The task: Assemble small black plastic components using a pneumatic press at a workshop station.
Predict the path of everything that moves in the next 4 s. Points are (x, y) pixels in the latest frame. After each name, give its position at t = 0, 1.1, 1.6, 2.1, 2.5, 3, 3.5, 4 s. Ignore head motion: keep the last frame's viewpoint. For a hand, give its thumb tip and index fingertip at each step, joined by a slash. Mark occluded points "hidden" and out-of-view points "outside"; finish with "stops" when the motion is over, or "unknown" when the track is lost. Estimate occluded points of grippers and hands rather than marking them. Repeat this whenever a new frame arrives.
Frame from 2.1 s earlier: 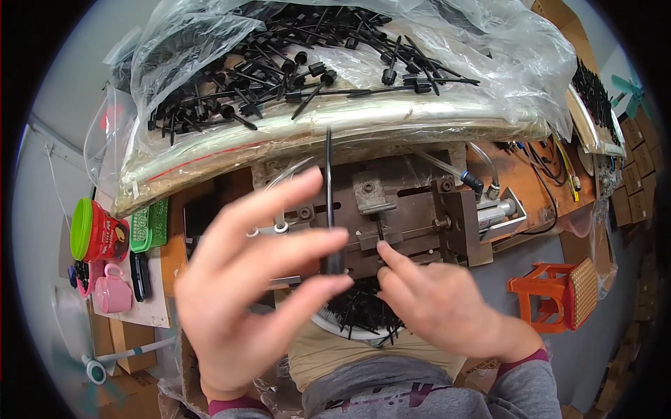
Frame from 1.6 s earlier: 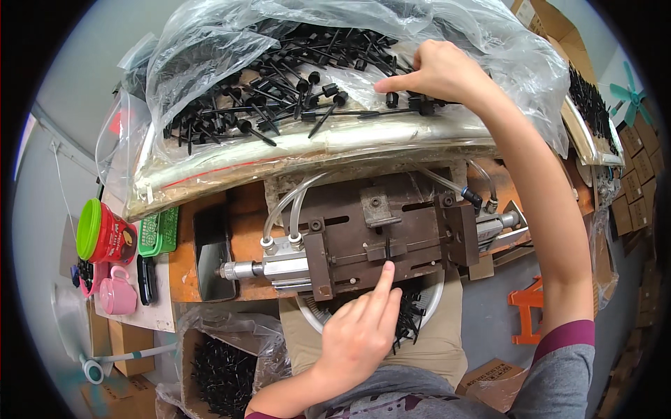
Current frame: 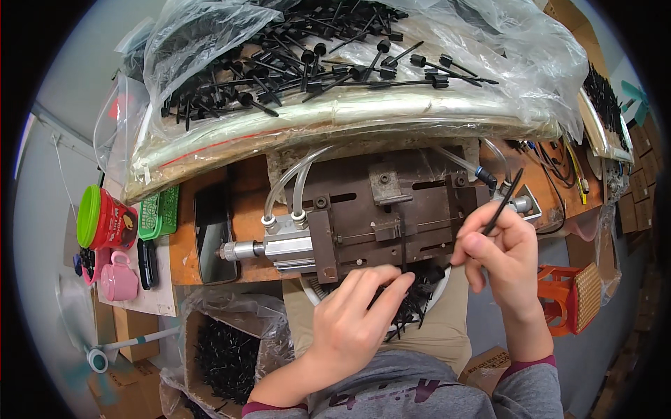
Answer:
black plastic stem with cap: (403, 249) (397, 225) (396, 222) hidden hidden hidden hidden hidden
black plastic stem with cap: (500, 208) (495, 223) (492, 225) (394, 223) hidden hidden hidden hidden
black plastic stem with cap: hidden hidden hidden hidden (428, 126) (395, 224) (396, 217) hidden
black plastic stem with cap: hidden hidden hidden hidden hidden (440, 65) (449, 90) (423, 224)
black plastic stem with cap: hidden hidden hidden hidden hidden hidden (483, 120) (467, 308)
left hand: (396, 297)/(403, 277) (394, 291)/(402, 272) (412, 276)/(412, 251) (456, 100)/(424, 71) (432, 186)/(437, 143) (397, 289)/(401, 272) (402, 281)/(403, 264) (412, 298)/(407, 274)
right hand: (458, 237)/(460, 235) (479, 250)/(468, 215) (482, 278)/(491, 241) (405, 289)/(407, 279) (410, 280)/(418, 257) (456, 78)/(452, 55) (467, 101)/(461, 78) (445, 265)/(441, 240)

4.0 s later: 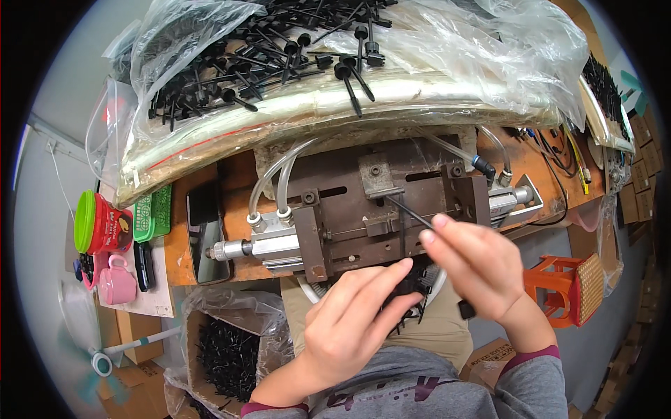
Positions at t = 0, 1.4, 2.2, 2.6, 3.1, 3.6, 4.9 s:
black plastic stem with cap: (417, 218) (389, 214) hidden hidden hidden hidden hidden
black plastic stem with cap: (464, 307) (438, 227) (388, 221) (389, 212) (391, 212) hidden hidden
bunch of black plastic stems: hidden hidden (370, 54) (368, 58) (401, 51) (388, 68) (458, 264)
left hand: (408, 296)/(401, 271) (397, 278)/(397, 260) (394, 289)/(400, 268) (399, 279)/(399, 259) (411, 282)/(405, 251) (359, 103)/(353, 75) (364, 288)/(367, 256)
right hand: (441, 261)/(436, 235) (456, 252)/(457, 229) (359, 62)/(386, 30) (387, 57)/(377, 39) (421, 60)/(413, 39) (411, 73)/(409, 57) (450, 266)/(410, 266)

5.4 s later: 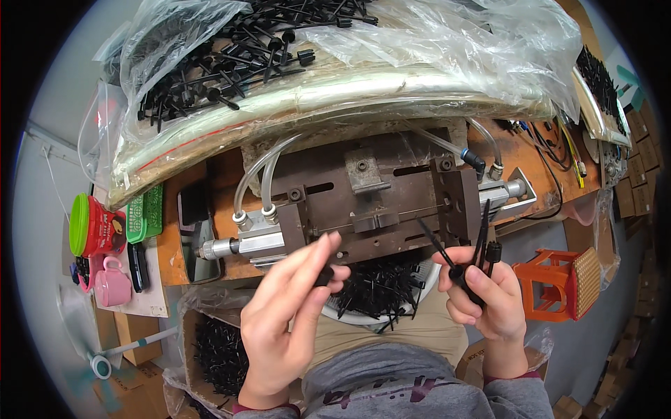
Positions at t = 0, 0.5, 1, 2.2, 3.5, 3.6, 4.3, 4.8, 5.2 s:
bunch of black plastic stems: (475, 262) (463, 256) (451, 262) (444, 266) (461, 260) (454, 261) hidden hidden hidden
black plastic stem with cap: (324, 272) (375, 209) (377, 226) hidden hidden hidden hidden hidden hidden
black plastic stem with cap: hidden hidden hidden (418, 298) (378, 229) (378, 229) hidden hidden hidden
black plastic stem with cap: hidden hidden hidden hidden (446, 264) (431, 275) (376, 219) hidden hidden
black plastic stem with cap: hidden hidden hidden hidden hidden hidden (493, 302) (296, 302) (303, 236)
left hand: (329, 289)/(330, 241) (384, 278)/(384, 259) (407, 293)/(409, 270) (396, 313)/(407, 300) (405, 312)/(416, 291) (405, 321)/(416, 304) (405, 299)/(399, 266) (325, 321)/(269, 276) (337, 299)/(320, 279)
right hand: (470, 268)/(436, 250) (461, 264)/(433, 251) (433, 277)/(419, 260) (423, 269)/(399, 261) (438, 263)/(424, 277) (442, 257)/(414, 272) (455, 256)/(449, 227) (276, 234)/(227, 197) (199, 111)/(237, 41)

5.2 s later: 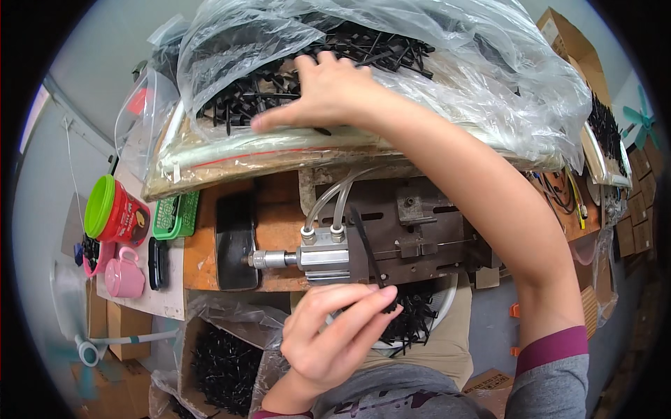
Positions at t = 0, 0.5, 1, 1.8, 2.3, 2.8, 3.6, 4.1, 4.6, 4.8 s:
black plastic stem with cap: (370, 255) (430, 260) (369, 296) (251, 348) (377, 290) (389, 283) (418, 247) (417, 239) hidden hidden
black plastic stem with cap: hidden hidden hidden (290, 285) (418, 244) (417, 241) hidden hidden hidden hidden
black plastic stem with cap: hidden hidden hidden hidden hidden hidden hidden (423, 68) (413, 262) (405, 283)
black plastic stem with cap: hidden hidden hidden hidden hidden hidden hidden hidden (410, 294) (424, 313)
left hand: (388, 311)/(388, 290) (421, 316)/(433, 297) (351, 365)/(340, 362) (316, 367)/(293, 369) (383, 337)/(395, 326) (393, 330)/(401, 317) (414, 309)/(420, 292) (418, 296)/(420, 281) (430, 297)/(427, 280) (419, 308)/(419, 301)
right hand: (267, 125)/(307, 66) (406, 102)/(380, 73) (359, 346)/(340, 326) (311, 335)/(294, 313) (427, 302)/(427, 287) (432, 301)/(428, 285) (419, 96)/(417, 82) (439, 87)/(432, 64) (431, 300)/(436, 275) (422, 321)/(430, 296)

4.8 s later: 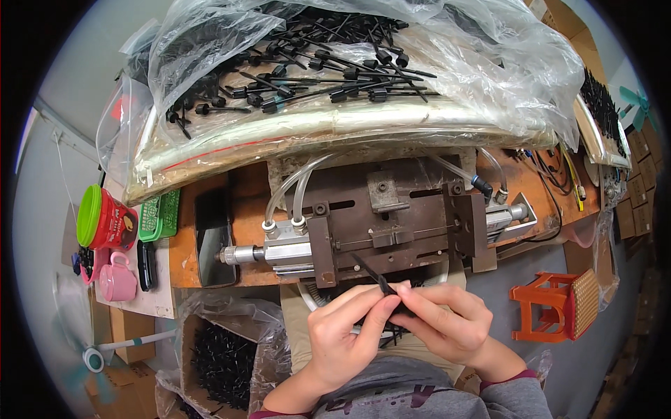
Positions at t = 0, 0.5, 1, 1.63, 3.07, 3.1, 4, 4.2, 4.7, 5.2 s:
black plastic stem with cap: (375, 275) (395, 231) (398, 227) hidden hidden hidden hidden hidden hidden hidden
black plastic stem with cap: (398, 308) (352, 289) (360, 267) (395, 225) hidden hidden hidden hidden hidden hidden
bunch of black plastic stems: hidden hidden (380, 85) (370, 84) (463, 52) (467, 50) (538, 173) (501, 230) (471, 285) (447, 293)
left hand: (393, 302)/(393, 295) (372, 317)/(370, 274) (363, 324)/(350, 286) (404, 287)/(401, 272) (376, 114)/(364, 67) (380, 111)/(367, 65) (401, 295)/(403, 273) (396, 294)/(398, 278) (403, 294)/(407, 272) (408, 284)/(430, 265)
right hand: (398, 316)/(401, 290) (401, 288)/(405, 280) (404, 274)/(410, 262) (399, 88)/(385, 70) (433, 46)/(420, 48) (438, 43)/(422, 44) (507, 156)/(493, 149) (462, 225)/(466, 210) (446, 281)/(455, 258) (409, 310)/(412, 290)

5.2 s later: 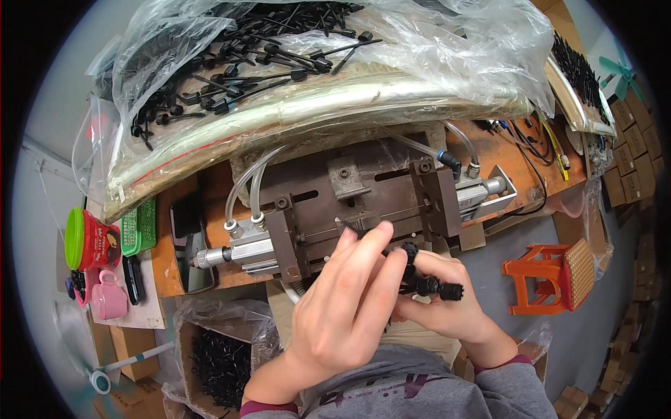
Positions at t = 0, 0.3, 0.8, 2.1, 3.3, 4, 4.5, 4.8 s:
bunch of black plastic stems: (421, 278) (411, 258) (430, 247) (428, 314) (456, 292) hidden hidden hidden
black plastic stem with cap: hidden hidden (358, 280) (363, 244) hidden hidden hidden hidden
black plastic stem with cap: hidden hidden hidden (394, 268) (360, 215) hidden hidden hidden
black plastic stem with cap: hidden hidden hidden hidden hidden (361, 229) (361, 212) (364, 222)
black plastic stem with cap: hidden hidden hidden hidden hidden (472, 282) (480, 244) (423, 239)
left hand: (377, 272)/(396, 250) (368, 270)/(391, 252) (399, 306)/(369, 275) (399, 314)/(394, 288) (370, 278)/(372, 260) (377, 293)/(377, 268) (368, 277)/(371, 259) (371, 291)/(374, 273)
right hand: (385, 297)/(385, 277) (383, 299)/(376, 279) (391, 273)/(391, 261) (406, 289)/(401, 263) (424, 258)/(427, 240) (424, 251)/(418, 232) (526, 304)/(479, 181) (407, 284)/(424, 259)

